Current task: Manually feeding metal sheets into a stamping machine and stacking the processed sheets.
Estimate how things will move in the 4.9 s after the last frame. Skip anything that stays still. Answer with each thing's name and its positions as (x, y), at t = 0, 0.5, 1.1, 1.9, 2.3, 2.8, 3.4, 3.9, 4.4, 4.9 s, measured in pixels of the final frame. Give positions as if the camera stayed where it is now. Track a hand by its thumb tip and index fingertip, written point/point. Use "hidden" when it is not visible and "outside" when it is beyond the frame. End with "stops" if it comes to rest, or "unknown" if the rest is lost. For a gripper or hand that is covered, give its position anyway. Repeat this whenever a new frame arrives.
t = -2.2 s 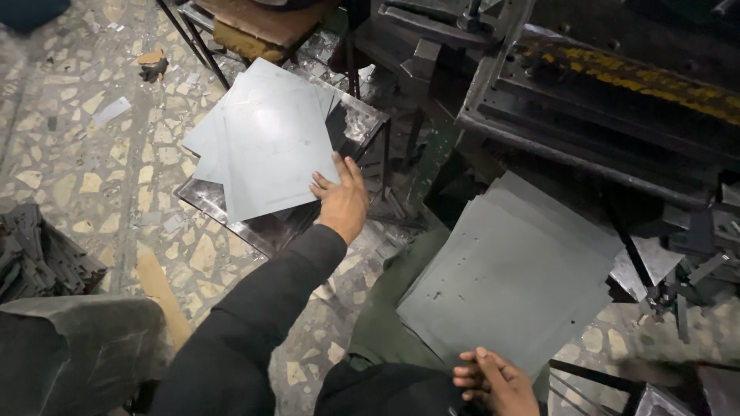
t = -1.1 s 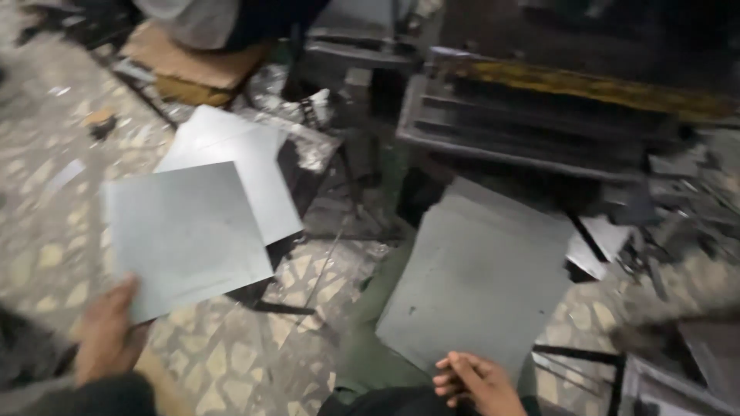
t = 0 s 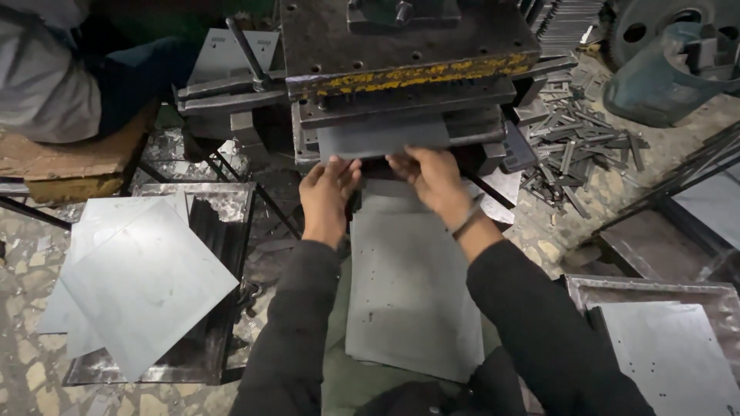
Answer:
grey metal sheet: (383, 134) (388, 134) (399, 131) (406, 134) (439, 234) (414, 294) stops
grey metal sheet: (148, 287) (148, 287) (148, 287) (148, 287) (148, 287) (148, 287) (86, 272) (373, 207) (390, 142) (391, 137)
left hand: (331, 155)/(328, 163) (334, 156)/(344, 165) (350, 155)/(358, 164) (355, 150)/(343, 150) (378, 325)/(387, 295) (275, 262)/(240, 225) (51, 340)/(0, 297) (311, 252)/(323, 233) (333, 175)/(337, 174) (330, 160)/(333, 160)
right hand: (404, 142)/(407, 147) (409, 138)/(411, 143) (424, 138)/(427, 143) (429, 137)/(427, 142) (465, 322)/(452, 331) (468, 340)/(455, 354) (442, 325)/(429, 339) (413, 292)/(396, 281) (419, 156)/(424, 162) (419, 145)/(421, 147)

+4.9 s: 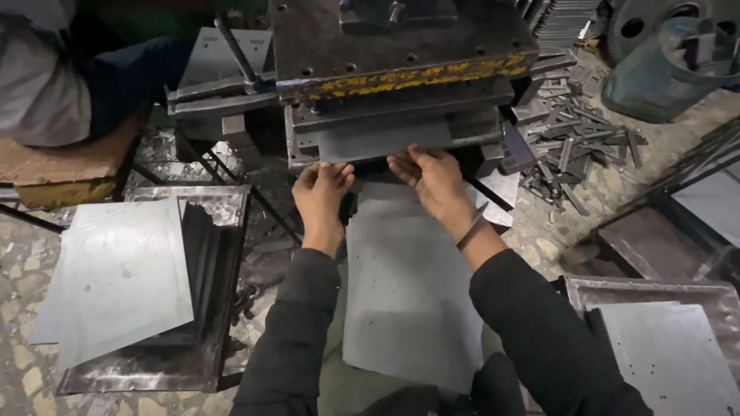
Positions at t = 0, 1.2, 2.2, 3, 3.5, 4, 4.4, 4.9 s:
grey metal sheet: (384, 139) (398, 138) (424, 291) (415, 302) stops
left hand: (322, 162)/(326, 162) (336, 160)/(353, 163) (371, 382)/(375, 369) (193, 283)/(140, 283) (177, 308)/(147, 289) (196, 333)/(184, 313) (193, 332)/(181, 316) (196, 332)/(189, 285)
right hand: (412, 146)/(415, 148) (427, 139)/(429, 143) (472, 360)/(462, 361) (453, 332)/(444, 353) (443, 330)/(434, 352) (439, 335)/(433, 356) (438, 341)/(430, 363) (435, 344)/(427, 366)

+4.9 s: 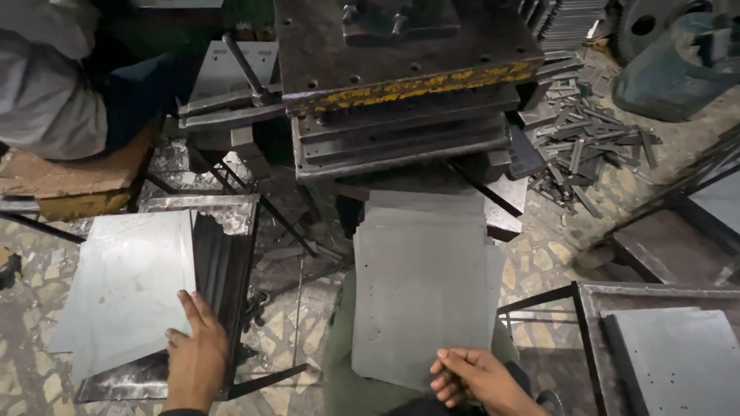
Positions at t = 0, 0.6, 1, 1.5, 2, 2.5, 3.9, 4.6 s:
grey metal sheet: (139, 291) (139, 291) (127, 304) (358, 216) (395, 151) (390, 143) (404, 146) (429, 290)
left hand: (205, 341)/(197, 293) (224, 309)/(160, 304) (186, 330)/(161, 299) (301, 284)/(311, 263) (346, 181)/(346, 179) (338, 160)/(337, 164) (355, 156)/(342, 166) (386, 381)/(386, 375)
right hand: (443, 352)/(436, 375) (438, 349)/(431, 373) (434, 352)/(428, 374) (406, 308)/(393, 287) (433, 168)/(434, 176) (424, 148)/(426, 154) (439, 147)/(444, 155) (485, 372)/(466, 372)

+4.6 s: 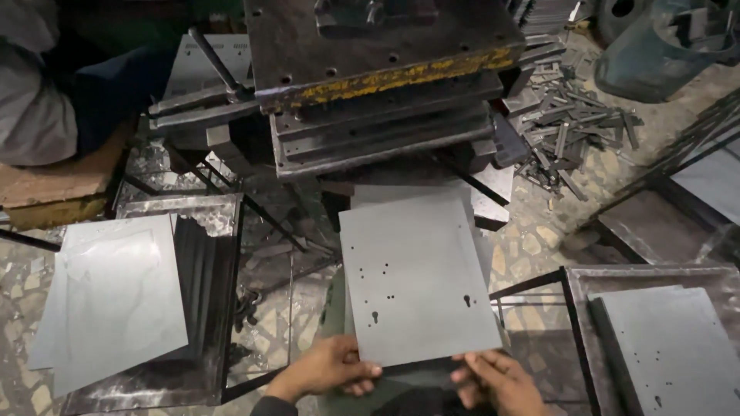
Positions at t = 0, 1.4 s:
left hand: (376, 372)/(376, 366) (138, 315)/(80, 311)
right hand: (474, 358)/(456, 359) (450, 327)/(439, 340)

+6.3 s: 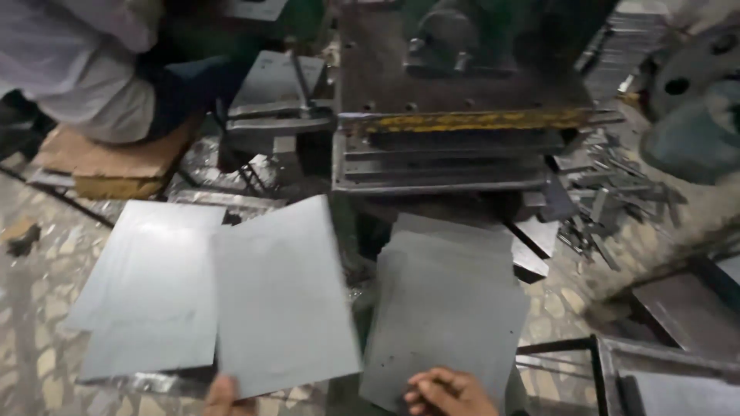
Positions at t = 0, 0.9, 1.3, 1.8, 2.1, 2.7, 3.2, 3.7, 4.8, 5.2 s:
grey metal sheet: hidden (449, 202) (452, 178) (464, 177) (470, 177) (464, 178) (471, 241) (467, 354) stops
grey metal sheet: (156, 298) (156, 298) (156, 298) (156, 298) (156, 298) (156, 298) (156, 298) (156, 298) (433, 239) (437, 178)
right hand: (428, 386)/(414, 383) (457, 222)/(451, 229) (454, 184)/(456, 187) (462, 184)/(467, 189) (466, 184)/(471, 189) (463, 182)/(469, 185) (478, 305)/(471, 314) (491, 407)/outside (460, 308)/(445, 305) (457, 195)/(460, 197)

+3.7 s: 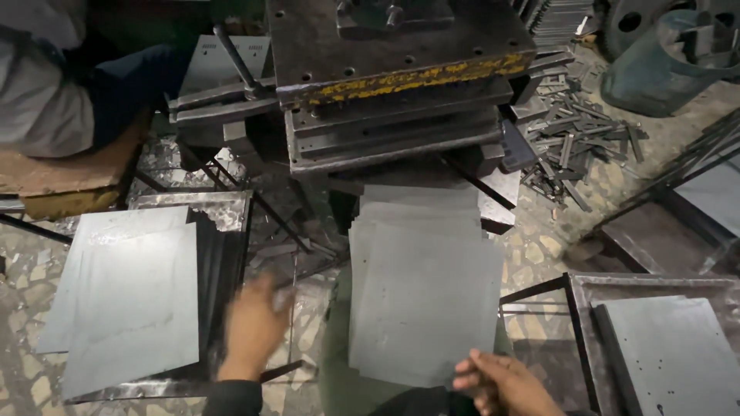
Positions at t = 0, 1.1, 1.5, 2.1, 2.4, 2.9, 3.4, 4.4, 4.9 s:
grey metal sheet: (136, 306) (392, 203) (391, 140) (394, 141) (399, 140) (399, 139) (405, 139) (408, 295) (408, 295)
left hand: (295, 301)/(275, 284) (329, 233)/(337, 225) (341, 170)/(344, 171) (339, 164)/(344, 165) (342, 162)/(345, 164) (343, 161)/(344, 164) (344, 163)/(354, 178) (188, 297)/(150, 292) (230, 271)/(172, 275)
right hand: (479, 354)/(461, 374) (431, 266)/(417, 266) (417, 155)/(421, 157) (421, 146)/(426, 147) (425, 147)/(430, 148) (425, 143)/(430, 145) (417, 137)/(416, 141) (447, 333)/(431, 348) (457, 327)/(446, 343)

